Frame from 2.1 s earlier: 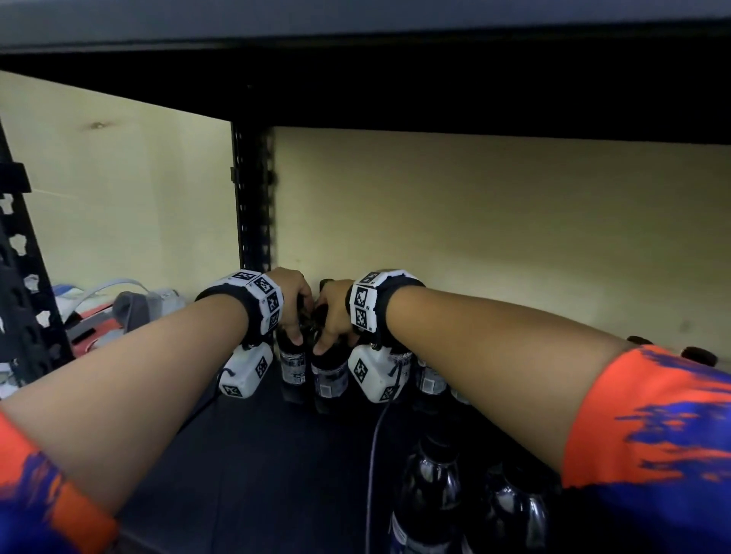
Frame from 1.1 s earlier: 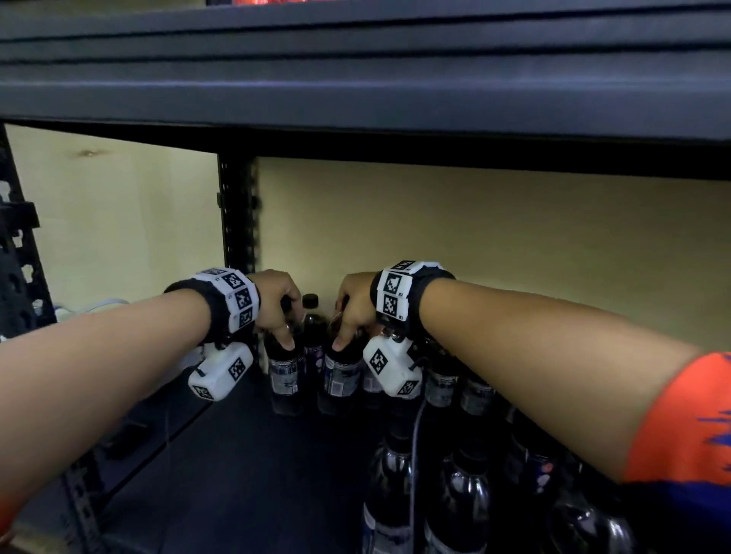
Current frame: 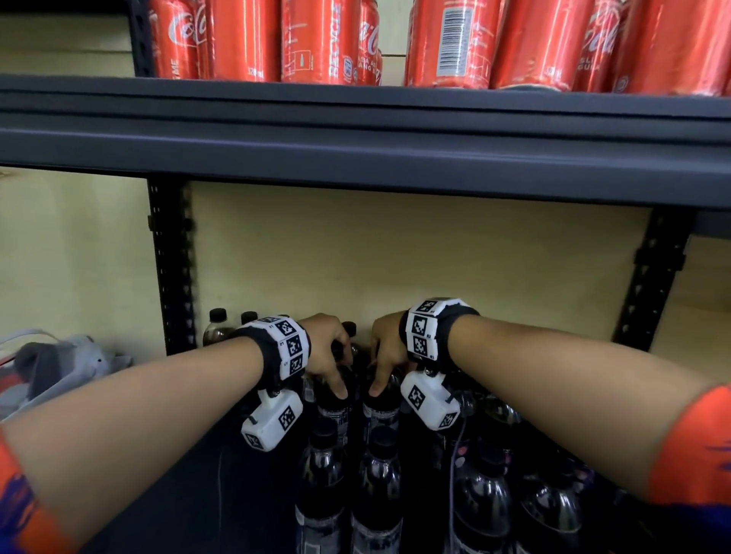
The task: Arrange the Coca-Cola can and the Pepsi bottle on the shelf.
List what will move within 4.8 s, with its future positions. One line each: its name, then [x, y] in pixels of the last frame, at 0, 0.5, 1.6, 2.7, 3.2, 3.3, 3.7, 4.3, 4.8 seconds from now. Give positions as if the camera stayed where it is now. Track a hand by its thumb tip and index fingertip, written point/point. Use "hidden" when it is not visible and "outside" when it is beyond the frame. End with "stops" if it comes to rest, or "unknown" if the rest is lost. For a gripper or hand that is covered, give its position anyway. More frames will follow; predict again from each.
dark Pepsi bottle: [217, 331] [217, 331] hidden [214, 371] [208, 374] [207, 374] [202, 377] [157, 402] [157, 464]
dark Pepsi bottle: [249, 321] [249, 321] [249, 321] [243, 371] [238, 378] [237, 385] [230, 385] [230, 387] [221, 450]
left hand: [347, 396]/[349, 366] [354, 404]/[357, 377] [275, 361]/[271, 341] [215, 361]/[213, 337] unknown
right hand: [372, 390]/[383, 373] [366, 412]/[380, 394] [330, 343]/[344, 328] [232, 348]/[241, 322] [228, 353]/[231, 332] [223, 361]/[228, 340] [221, 366]/[228, 343] [217, 366]/[237, 335] [206, 424]/[228, 386]

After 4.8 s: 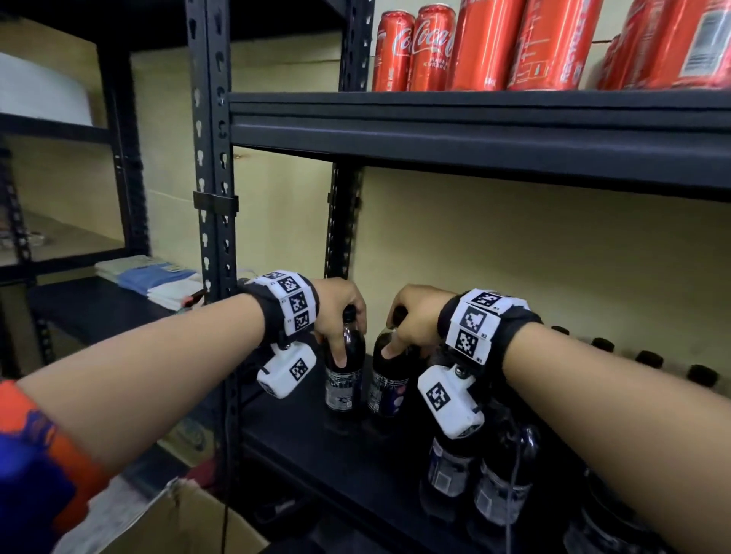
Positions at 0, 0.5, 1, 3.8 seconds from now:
dark Pepsi bottle: [343, 375] [349, 411] [349, 412] [359, 381]
dark Pepsi bottle: [389, 377] [388, 429] [386, 430] [400, 383]
dark Pepsi bottle: [426, 318] [426, 318] [426, 318] [390, 341]
dark Pepsi bottle: [455, 325] [455, 325] [455, 325] [421, 356]
left hand: [343, 364]/[359, 336] [355, 403]/[370, 372] [355, 405]/[373, 371] [393, 330]/[404, 313]
right hand: [382, 354]/[395, 332] [382, 402]/[390, 377] [382, 404]/[390, 375] [418, 336]/[429, 327]

